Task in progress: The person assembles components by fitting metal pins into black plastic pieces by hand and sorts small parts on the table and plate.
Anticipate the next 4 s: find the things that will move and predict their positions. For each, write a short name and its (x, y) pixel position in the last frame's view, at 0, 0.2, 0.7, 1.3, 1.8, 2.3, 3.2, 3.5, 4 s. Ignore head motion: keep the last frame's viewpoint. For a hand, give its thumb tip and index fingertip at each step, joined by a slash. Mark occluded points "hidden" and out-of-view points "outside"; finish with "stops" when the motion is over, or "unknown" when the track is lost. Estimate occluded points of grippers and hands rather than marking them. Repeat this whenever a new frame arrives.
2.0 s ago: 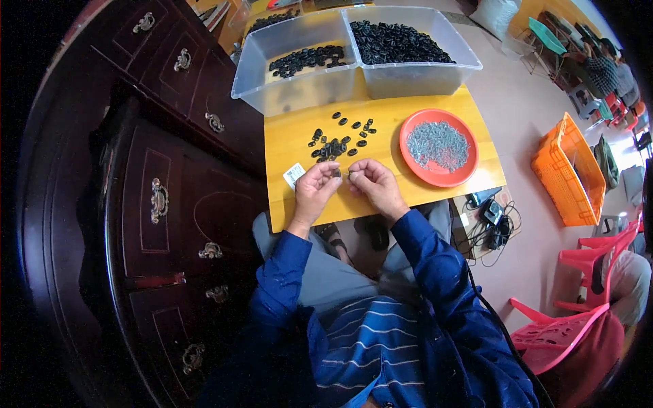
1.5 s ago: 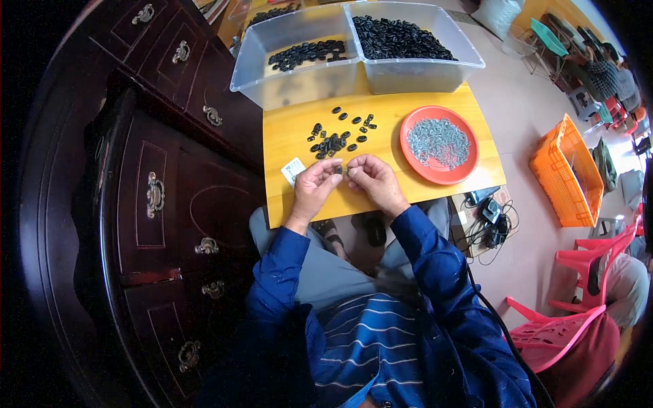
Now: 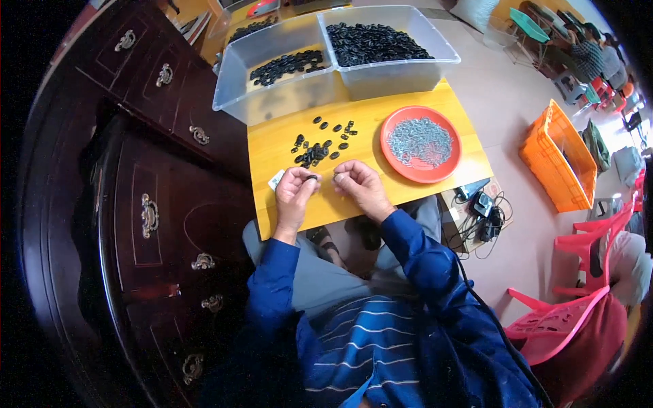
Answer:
black oval plastic shell: (311, 177) (313, 180) (313, 177) (320, 179) (323, 182) (326, 183) (327, 185) (331, 182) (336, 181)
left hand: (314, 180)/(310, 174) (314, 181)/(315, 169) (318, 181)/(316, 169) (328, 186)/(323, 173) (333, 190)/(325, 176) (334, 191)/(328, 177) (337, 191)/(332, 174) (337, 186)/(332, 166) (344, 187)/(343, 171)
right hand: (340, 175)/(338, 172) (341, 175)/(338, 172) (341, 176)/(338, 172) (341, 177)/(338, 175) (337, 179)/(334, 177) (335, 181)/(333, 179) (329, 181)/(328, 189) (338, 178)/(330, 182) (346, 176)/(334, 182)

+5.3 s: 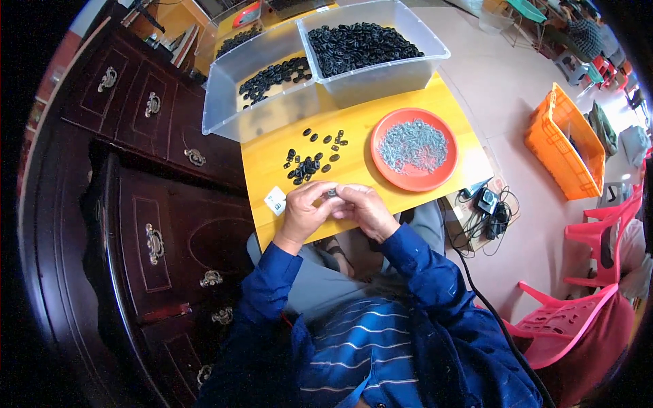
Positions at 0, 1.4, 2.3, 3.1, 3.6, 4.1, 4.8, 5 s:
left hand: (340, 197)/(337, 186) (315, 199)/(317, 192) (403, 177)/(403, 175) (405, 181)/(403, 175) (403, 190)/(404, 175) (403, 191)/(403, 180) stops
right hand: (342, 186)/(332, 194) (347, 158)/(347, 148) (316, 223)/(312, 202) (316, 214)/(311, 198) (314, 212)/(311, 195) (319, 215)/(314, 197) (323, 207)/(319, 198) (322, 208)/(321, 201)

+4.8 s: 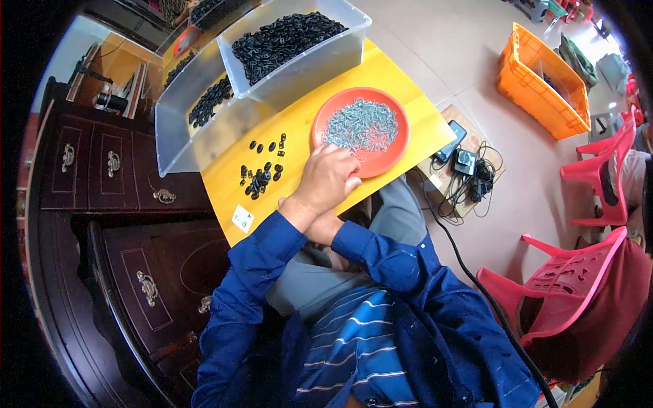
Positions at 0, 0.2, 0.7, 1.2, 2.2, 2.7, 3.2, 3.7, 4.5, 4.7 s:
left hand: (358, 182)/(355, 172) (359, 180)/(354, 171) (356, 179)/(351, 171) (364, 181)/(357, 174) (367, 176)/(362, 172) (347, 156)/(346, 154) (367, 152)/(365, 150) (371, 144)/(365, 141) (360, 158)/(361, 156) (361, 154)/(362, 149)
right hand: (284, 214)/(280, 205) (285, 215)/(283, 209) (285, 215)/(281, 204) (294, 216)/(291, 207) (296, 218)/(295, 212) (292, 215)/(290, 204) (289, 220)/(287, 206) stops

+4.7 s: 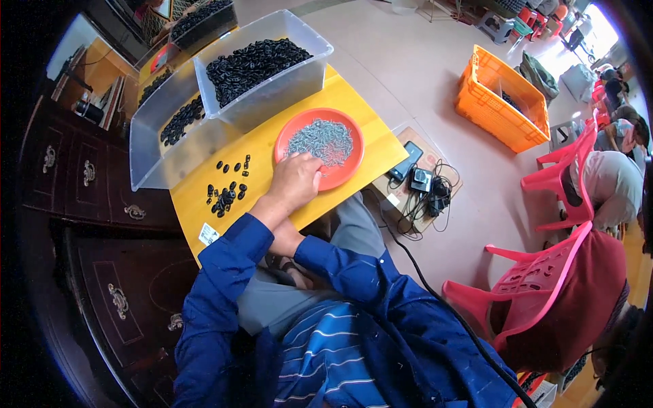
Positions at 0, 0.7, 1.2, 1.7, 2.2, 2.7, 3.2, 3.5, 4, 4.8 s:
small silver metal pin: hidden hidden hidden hidden hidden (313, 168) (237, 204) (243, 206) (249, 206) (249, 209)
left hand: (318, 174)/(319, 169) (321, 174)/(325, 169) (338, 190)/(329, 175) (339, 194)/(334, 187) (337, 191)/(332, 190) (308, 172)/(311, 172) (234, 207)/(235, 205) (241, 208)/(243, 207) stops
right hand: (251, 236)/(247, 224) (244, 234)/(245, 230) (242, 227)/(243, 233) (246, 242)/(249, 233) (245, 242)/(249, 233) (245, 226)/(248, 222) (255, 208)/(253, 208) (257, 209)/(253, 209) (256, 208)/(252, 209) (256, 211)/(255, 203)

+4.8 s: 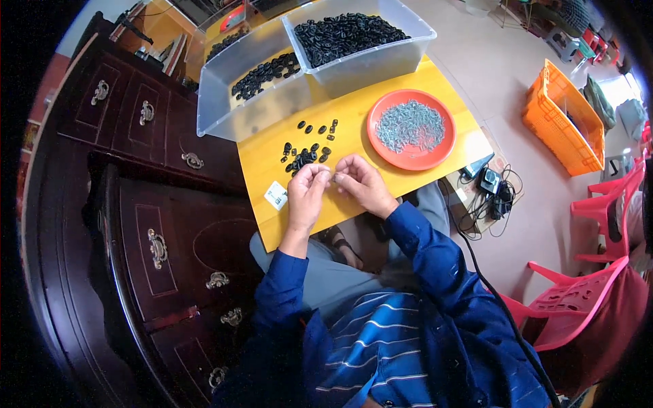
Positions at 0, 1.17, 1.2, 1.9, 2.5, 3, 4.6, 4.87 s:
left hand: (326, 172)/(329, 173) (326, 174)/(328, 175) (326, 174)/(328, 175) (324, 173)/(327, 173) (327, 174)/(331, 173) (327, 177)/(329, 177) (317, 168)/(316, 163) (316, 172)/(316, 169)

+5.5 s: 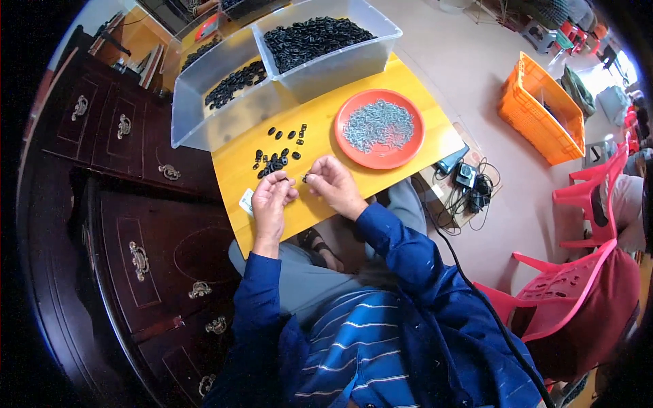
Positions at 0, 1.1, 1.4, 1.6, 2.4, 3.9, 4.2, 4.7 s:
small black plastic insert: (306, 178) (311, 179) (317, 168) (318, 165) (322, 170) (318, 175) stops
black oval plastic shell: (286, 181) (316, 196) hidden hidden hidden hidden hidden hidden
left hand: (285, 181)/(286, 175) (300, 188)/(300, 183) (313, 202)/(308, 189) (304, 201)/(300, 188) (299, 169)/(297, 167) (288, 187)/(288, 179) (284, 184)/(288, 178) (291, 179)/(293, 172)
right hand: (310, 178)/(314, 172) (313, 176)/(317, 172) (320, 167)/(324, 165) (321, 163)/(326, 160) (325, 168)/(329, 163) (323, 174)/(326, 168) stops

